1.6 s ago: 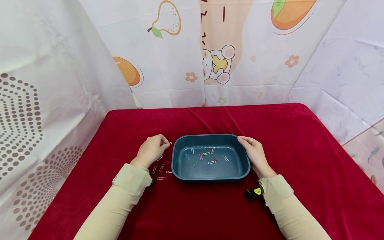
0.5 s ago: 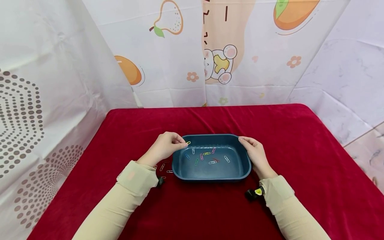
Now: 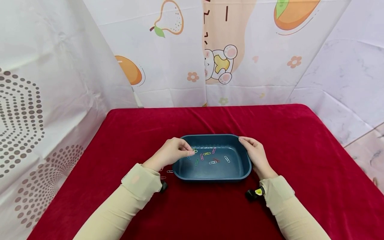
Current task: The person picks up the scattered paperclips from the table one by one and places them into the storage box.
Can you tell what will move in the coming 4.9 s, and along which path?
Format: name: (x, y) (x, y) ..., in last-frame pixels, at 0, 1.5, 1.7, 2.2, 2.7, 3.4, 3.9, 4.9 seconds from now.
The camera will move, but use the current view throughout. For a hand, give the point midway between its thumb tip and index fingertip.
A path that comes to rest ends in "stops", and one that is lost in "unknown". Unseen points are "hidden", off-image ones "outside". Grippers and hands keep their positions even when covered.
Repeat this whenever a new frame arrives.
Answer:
yellow paperclip: (195, 151) (207, 166) (205, 172) stops
left hand: (191, 155) (204, 170) (204, 169) (202, 165) (196, 154) (178, 141) (168, 145) (160, 159)

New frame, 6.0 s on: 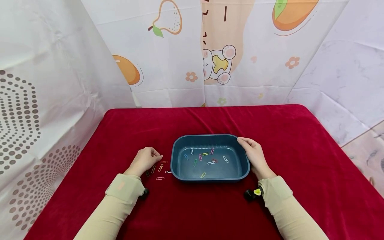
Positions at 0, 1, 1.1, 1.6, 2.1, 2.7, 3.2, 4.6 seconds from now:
white paperclip: (161, 157) (163, 151) (163, 150) (165, 144) (172, 143) (182, 144) (189, 148) (198, 161)
left hand: (158, 160) (159, 154) (159, 153) (162, 148) (169, 146) (179, 148) (186, 153) (195, 166)

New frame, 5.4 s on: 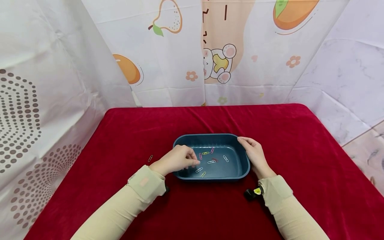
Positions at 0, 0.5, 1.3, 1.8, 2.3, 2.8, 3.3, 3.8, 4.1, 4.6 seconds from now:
green paperclip: (150, 158) (150, 158) (150, 158) (150, 158) (150, 158) (150, 158) (151, 158) (152, 157) (154, 157) (156, 150)
left hand: (196, 166) (193, 159) (172, 149) (157, 147) (150, 151) (149, 156) (149, 160) (149, 161) (149, 162) (152, 154)

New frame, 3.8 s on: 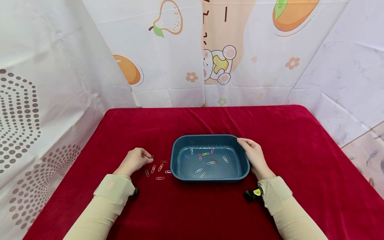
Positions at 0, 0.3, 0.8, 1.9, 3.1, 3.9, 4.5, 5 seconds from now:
green paperclip: (152, 157) (154, 157) (155, 151) (170, 143) (188, 140) (205, 143) (213, 142) (220, 142)
left hand: (148, 161) (148, 162) (151, 155) (166, 146) (184, 144) (200, 146) (210, 144) (217, 144)

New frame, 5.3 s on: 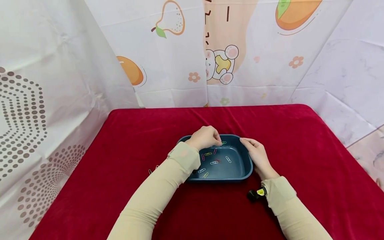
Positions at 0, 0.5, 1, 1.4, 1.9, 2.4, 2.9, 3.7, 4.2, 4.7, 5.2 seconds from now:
left hand: (221, 145) (223, 148) (223, 148) (223, 142) (217, 135) (209, 130) (197, 129) (178, 141) (169, 148) (168, 158) (170, 166)

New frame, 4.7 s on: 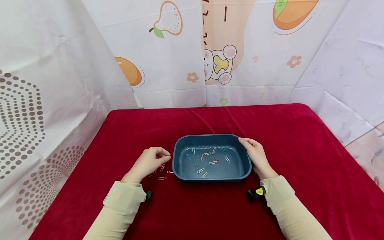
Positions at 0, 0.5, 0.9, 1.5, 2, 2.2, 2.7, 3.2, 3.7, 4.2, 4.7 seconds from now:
white paperclip: (170, 172) (170, 172) (170, 172) (170, 172) (170, 171) (170, 169) (168, 162) (167, 151) (175, 152) (183, 156) (188, 161)
left hand: (167, 159) (169, 167) (170, 171) (169, 173) (169, 174) (168, 172) (164, 165) (163, 155) (171, 154) (180, 159) (185, 164)

